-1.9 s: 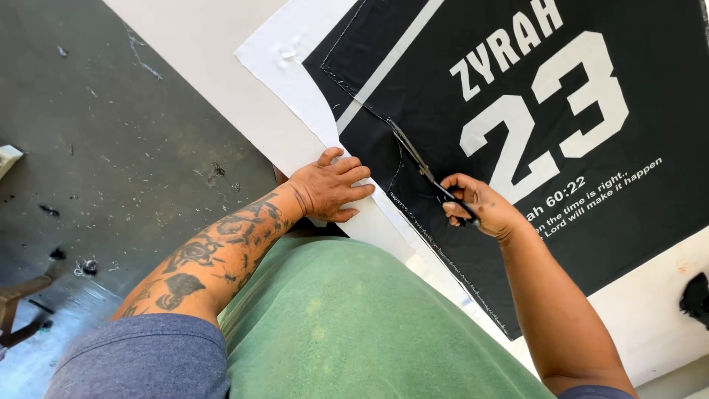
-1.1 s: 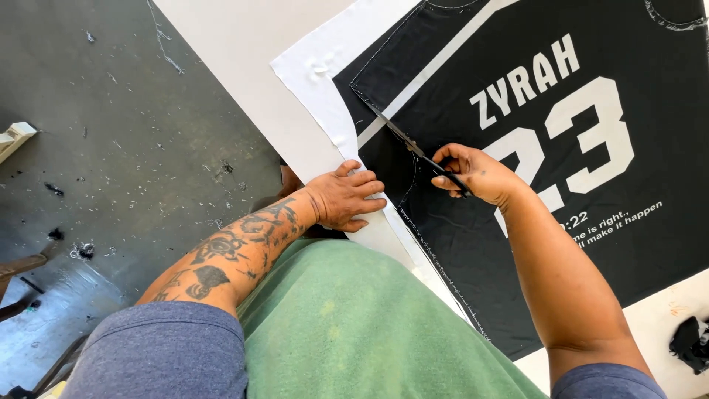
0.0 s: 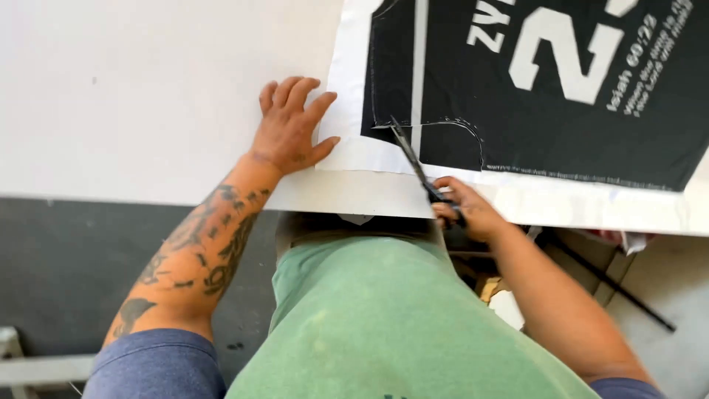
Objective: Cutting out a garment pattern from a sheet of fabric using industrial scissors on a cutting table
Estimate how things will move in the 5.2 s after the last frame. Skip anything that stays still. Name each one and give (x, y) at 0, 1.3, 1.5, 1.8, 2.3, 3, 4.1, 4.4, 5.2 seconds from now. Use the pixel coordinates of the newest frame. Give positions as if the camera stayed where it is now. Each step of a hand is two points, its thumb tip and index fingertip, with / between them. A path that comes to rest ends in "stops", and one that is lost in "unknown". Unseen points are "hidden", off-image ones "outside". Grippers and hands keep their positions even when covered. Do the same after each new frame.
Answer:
black-handled tailor's scissors: (421, 175) (372, 128) (374, 120) (372, 110) (358, 103) (335, 43) (375, 51) (390, 41) (419, 19)
left hand: (332, 141)/(333, 96) (340, 137)/(336, 84) (337, 137)/(334, 84) (335, 138)/(333, 88) (325, 55)/(338, 2) (338, 12)/outside (334, 17)/outside (334, 21)/outside (332, 22)/outside
right hand: (434, 211)/(433, 189) (364, 161)/(374, 154) (370, 149)/(378, 143) (365, 143)/(375, 136) (345, 132)/(356, 128) (306, 59)/(308, 65) (359, 80)/(368, 82) (379, 74)/(384, 75) (423, 55)/(425, 48)

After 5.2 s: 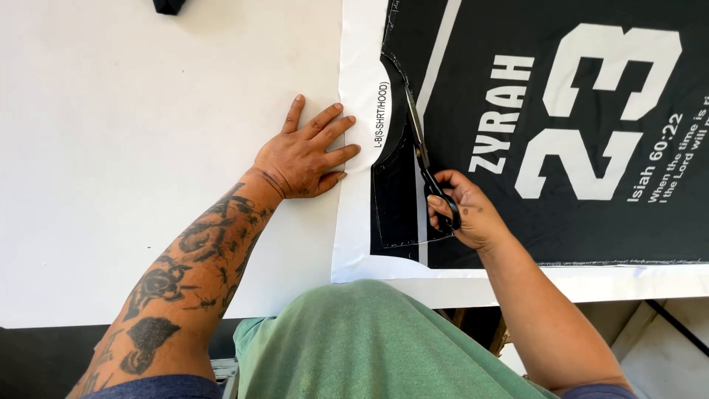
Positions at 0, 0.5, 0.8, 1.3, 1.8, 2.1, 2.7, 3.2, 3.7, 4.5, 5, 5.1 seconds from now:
black-handled tailor's scissors: (423, 158) (437, 122) (441, 107) (415, 135) (369, 111) (367, 106) (380, 48) (389, 15) (386, 72) outside outside outside
black number 23 jersey panel: (596, 120) (596, 120) (596, 120) (596, 120) (596, 120) (596, 120) (596, 120) (596, 120) (596, 120) (596, 120) (596, 120) (587, 139)
white and black fabric border strip: (368, 115) (368, 115) (368, 115) (368, 115) (368, 115) (368, 115) (368, 115) (368, 115) (368, 115) (396, 238) (383, 166) (397, 164)
left hand: (341, 176)/(355, 148) (340, 176)/(356, 151) (339, 176)/(355, 151) (341, 175)/(355, 147) (338, 177)/(346, 145) (338, 176)/(345, 145) (337, 177)/(344, 148) (335, 176)/(342, 149) (328, 175)/(346, 146) (339, 332)/(356, 331) (395, 274)/(376, 238) (481, 270)/(471, 242)
right hand: (429, 198)/(432, 182) (460, 163)/(459, 145) (466, 148)/(466, 126) (426, 175)/(427, 158) (356, 137)/(363, 137) (352, 134)/(363, 134) (362, 77)/(374, 85) (374, 38)/(383, 55) (394, 83)/(373, 93) outside outside outside

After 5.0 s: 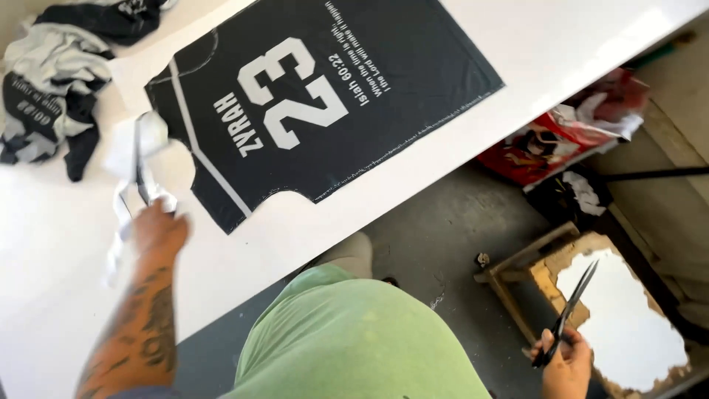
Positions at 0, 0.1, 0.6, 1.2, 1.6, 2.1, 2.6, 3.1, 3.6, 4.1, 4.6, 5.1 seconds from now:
black-handled tailor's scissors: (568, 310) (582, 266) (466, 56) (470, 65) outside outside outside outside outside outside outside outside
black number 23 jersey panel: (292, 94) (301, 93) (290, 101) (295, 114) (293, 118) (290, 131) (318, 154) stops
white and black fabric border strip: (137, 161) (154, 159) (154, 159) (154, 159) (154, 159) hidden hidden hidden hidden hidden hidden hidden
left hand: (182, 217)/(165, 204) (248, 188)/(225, 174) (338, 146)/(305, 145) (339, 141)/(309, 145) (366, 40)/(345, 35) outside outside outside outside outside stops
right hand: (550, 332)/(563, 332) (560, 290)/(580, 282) (480, 89)/(483, 61) (496, 78)/(484, 60) outside outside outside outside outside outside outside outside

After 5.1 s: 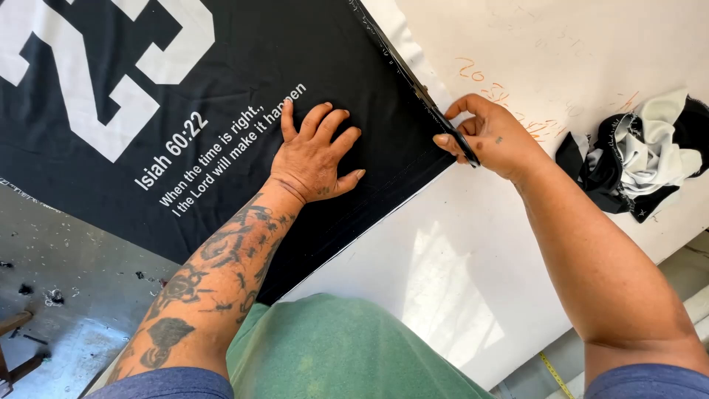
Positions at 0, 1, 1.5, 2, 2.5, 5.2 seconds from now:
black-handled tailor's scissors: (425, 98) (378, 41) (351, 4) outside outside hidden
left hand: (360, 172)/(355, 132) (359, 171)/(351, 134) (354, 173)/(348, 133) (352, 176)/(346, 134) (350, 172)/(346, 127) outside
right hand: (438, 144)/(447, 120) (388, 86)/(403, 70) (361, 48)/(380, 39) (335, 12)/(355, 1) outside unknown

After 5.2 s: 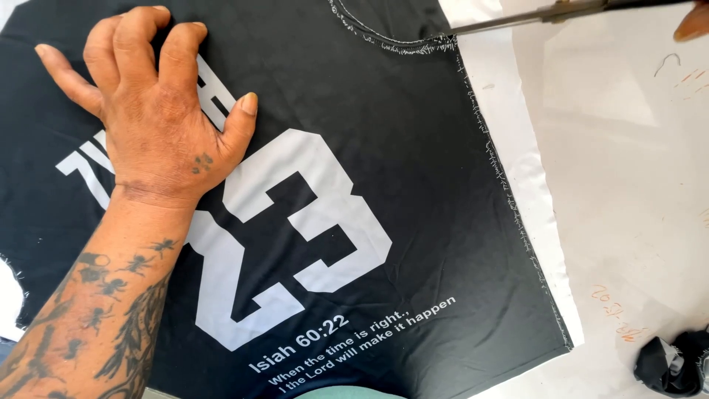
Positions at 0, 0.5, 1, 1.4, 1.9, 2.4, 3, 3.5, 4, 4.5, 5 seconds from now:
black-handled tailor's scissors: hidden hidden hidden (474, 86) (440, 104) (392, 94) (350, 56) (321, 7) outside outside (517, 397)
left hand: (252, 90)/(198, 39) (256, 88)/(203, 40) (258, 91)/(205, 43) (256, 95)/(205, 47) (257, 98)/(209, 49) (255, 99)/(207, 49) (255, 98)/(206, 48) (255, 100)/(206, 48) (254, 101)/(207, 49) (257, 102)/(208, 47) (272, 114)/(230, 59)

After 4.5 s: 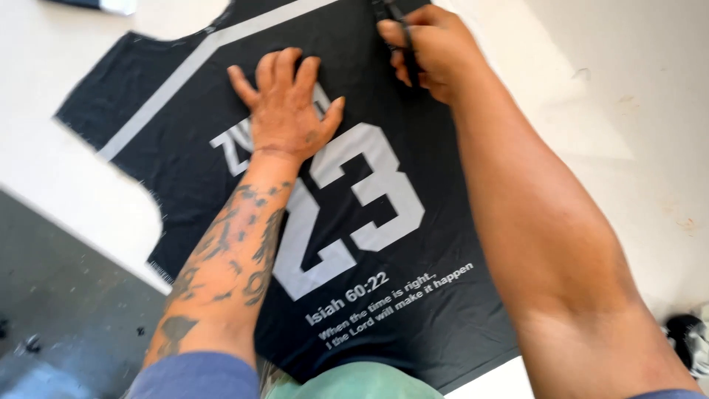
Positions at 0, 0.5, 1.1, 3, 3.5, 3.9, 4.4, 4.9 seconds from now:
black-handled tailor's scissors: (397, 24) (528, 363) outside stops
black number 23 jersey panel: (338, 211) (339, 205) (319, 186) outside outside outside hidden hidden
white and black fabric border strip: hidden (521, 195) (521, 195) (521, 195) (521, 195) (458, 40) (474, 360) outside
left hand: (339, 103)/(315, 68) (347, 111)/(326, 76) (455, 320)/(452, 312) outside outside (483, 81)/(501, 34) outside (471, 352)/(486, 336)
right hand: (386, 31)/(407, 40) (503, 388)/(527, 378) outside unknown

